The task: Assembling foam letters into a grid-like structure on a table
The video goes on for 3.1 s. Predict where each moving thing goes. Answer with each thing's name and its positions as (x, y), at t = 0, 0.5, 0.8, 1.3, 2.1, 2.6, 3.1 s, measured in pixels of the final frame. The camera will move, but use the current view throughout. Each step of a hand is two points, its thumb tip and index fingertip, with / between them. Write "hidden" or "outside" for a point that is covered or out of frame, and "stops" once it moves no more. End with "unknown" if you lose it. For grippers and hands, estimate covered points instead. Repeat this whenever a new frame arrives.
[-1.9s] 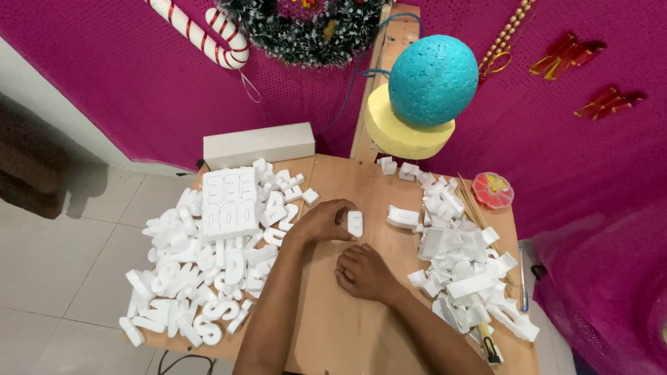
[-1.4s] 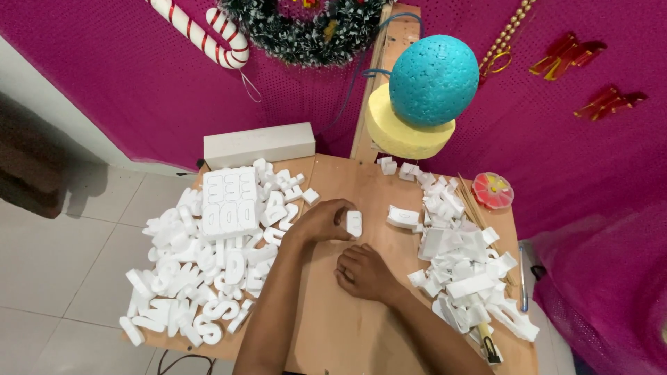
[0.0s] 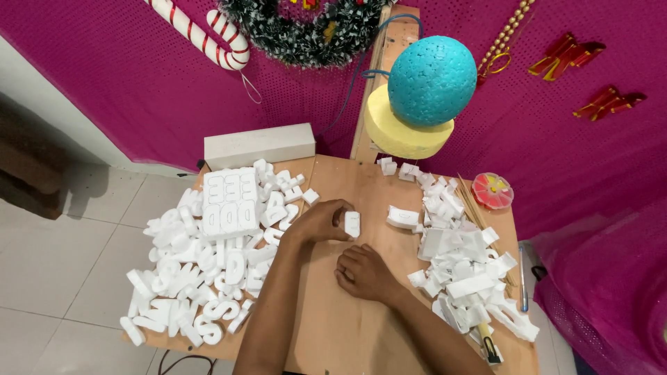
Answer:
right hand: (338, 273)/(345, 274) (337, 272)/(346, 274) (337, 273)/(346, 274) (345, 259)/(352, 263) (358, 243)/(363, 241) stops

